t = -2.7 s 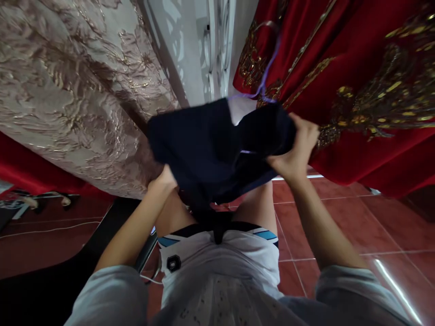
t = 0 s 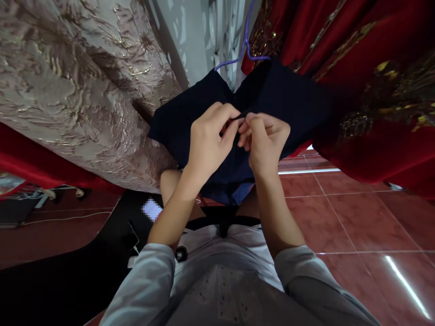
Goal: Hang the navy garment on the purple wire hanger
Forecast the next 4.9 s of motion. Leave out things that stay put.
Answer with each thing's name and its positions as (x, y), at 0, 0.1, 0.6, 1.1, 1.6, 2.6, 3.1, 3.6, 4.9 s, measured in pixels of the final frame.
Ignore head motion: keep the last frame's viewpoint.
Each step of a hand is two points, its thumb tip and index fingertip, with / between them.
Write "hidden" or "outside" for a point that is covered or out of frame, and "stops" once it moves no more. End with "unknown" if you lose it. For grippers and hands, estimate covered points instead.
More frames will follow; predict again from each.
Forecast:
navy garment: (235, 127) (234, 122) (227, 129) (245, 139) (225, 190) (217, 157) (248, 146) (239, 132) (191, 167)
purple wire hanger: (246, 47) (246, 47) (246, 47) (246, 47) (246, 47) (247, 40) (235, 45) (238, 45) hidden
left hand: (241, 118)/(241, 123) (239, 125)/(238, 130) (175, 89)/(186, 93) unknown
right hand: (246, 109)/(240, 133) (242, 120)/(238, 141) (227, 149)/(225, 159) (254, 162)/(248, 171) (233, 172)/(236, 176) (247, 133)/(250, 142) (325, 100)/(316, 108) (339, 75)/(294, 97) (244, 147)/(246, 149)

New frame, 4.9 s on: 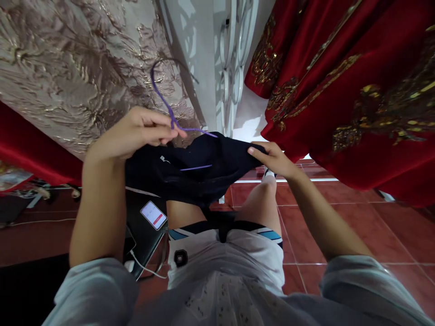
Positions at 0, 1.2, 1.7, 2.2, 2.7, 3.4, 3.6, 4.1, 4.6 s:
navy garment: (197, 169) (235, 143) (238, 137) (237, 137) (234, 133) (243, 131) (248, 134) (226, 198) (226, 173)
right hand: (248, 151)/(249, 154) (329, 116)/(308, 117) (220, 175)/(222, 188) (225, 173)/(226, 183) (247, 106)/(243, 124) (226, 158)/(230, 166) (225, 167)/(228, 175) (219, 183)/(220, 175) (237, 134)/(231, 132)

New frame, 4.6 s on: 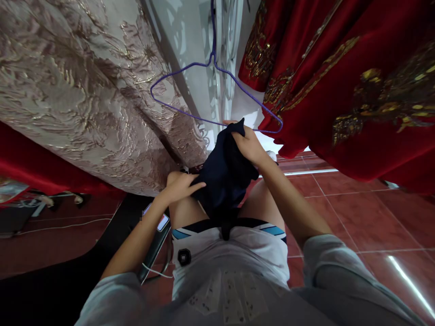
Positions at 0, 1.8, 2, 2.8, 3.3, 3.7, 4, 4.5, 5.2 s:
navy garment: (224, 172) (238, 149) (221, 192) (216, 228) (225, 148) (217, 118) (224, 140) (226, 142) (227, 138)
purple wire hanger: (213, 56) (168, 94) (191, 133) (243, 168) (260, 73) (245, 7) (238, 53) (240, 63) (240, 63)
left hand: (206, 185)/(200, 187) (188, 95)/(186, 95) (210, 121)/(214, 112) (278, 169)/(285, 137) (180, 96)/(187, 88) (215, 152)/(228, 133) (221, 159)/(223, 147) (225, 182)/(222, 182) (233, 185)/(231, 187)

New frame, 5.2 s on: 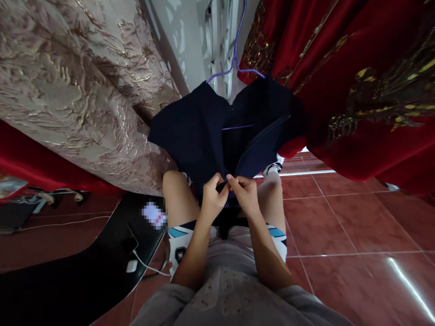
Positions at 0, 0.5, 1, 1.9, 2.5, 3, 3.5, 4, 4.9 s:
navy garment: (224, 136) (223, 135) (220, 134) (238, 135) (224, 198) (226, 175) (223, 176) (203, 168) (237, 152)
left hand: (229, 183)/(227, 184) (224, 180)/(227, 178) (232, 166)/(235, 166) (174, 145)/(178, 151) (229, 166)/(230, 165) (213, 190)/(211, 192) (180, 169)/(185, 171) (139, 129)/(145, 137) (179, 110)/(186, 109)
right hand: (228, 176)/(231, 191) (227, 179)/(229, 186) (243, 92)/(241, 112) (224, 168)/(227, 176) (224, 176)/(222, 170) (234, 122)/(230, 125) (233, 129)/(240, 139) (213, 132)/(222, 144) (294, 126)/(294, 114)

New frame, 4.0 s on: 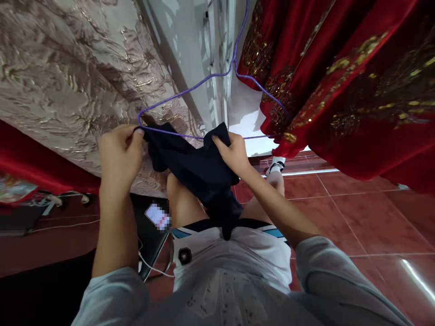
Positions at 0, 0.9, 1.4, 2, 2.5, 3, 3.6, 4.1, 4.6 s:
navy garment: (204, 169) (238, 152) (234, 149) (241, 145) (241, 138) (254, 117) (188, 211) (209, 153) (235, 144)
purple wire hanger: (233, 63) (229, 62) (227, 60) (228, 62) (234, 58) (277, 0) (170, 153) (164, 89) (223, 52)
left hand: (141, 133)/(147, 141) (179, 113)/(186, 112) (172, 103)/(169, 95) (188, 100)/(192, 89) (169, 118)/(173, 114) (153, 116)/(147, 95) (144, 127)/(176, 133) (155, 110)/(149, 97) (209, 156)/(218, 130)
right hand: (213, 134)/(222, 145) (294, 125)/(294, 113) (310, 124)/(307, 129) unknown

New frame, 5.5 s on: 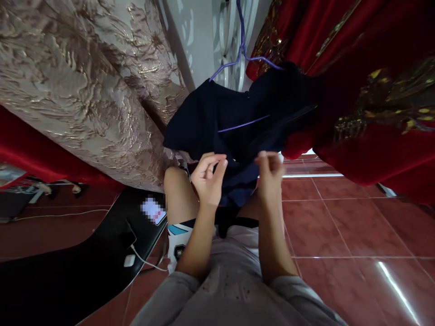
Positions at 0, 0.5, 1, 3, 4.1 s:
navy garment: (238, 131) (233, 131) (235, 128) (248, 134) (230, 160)
left hand: (226, 159)/(226, 159) (234, 170)/(226, 169) (229, 172)/(224, 178) (193, 154)/(191, 162) (200, 170)/(197, 174)

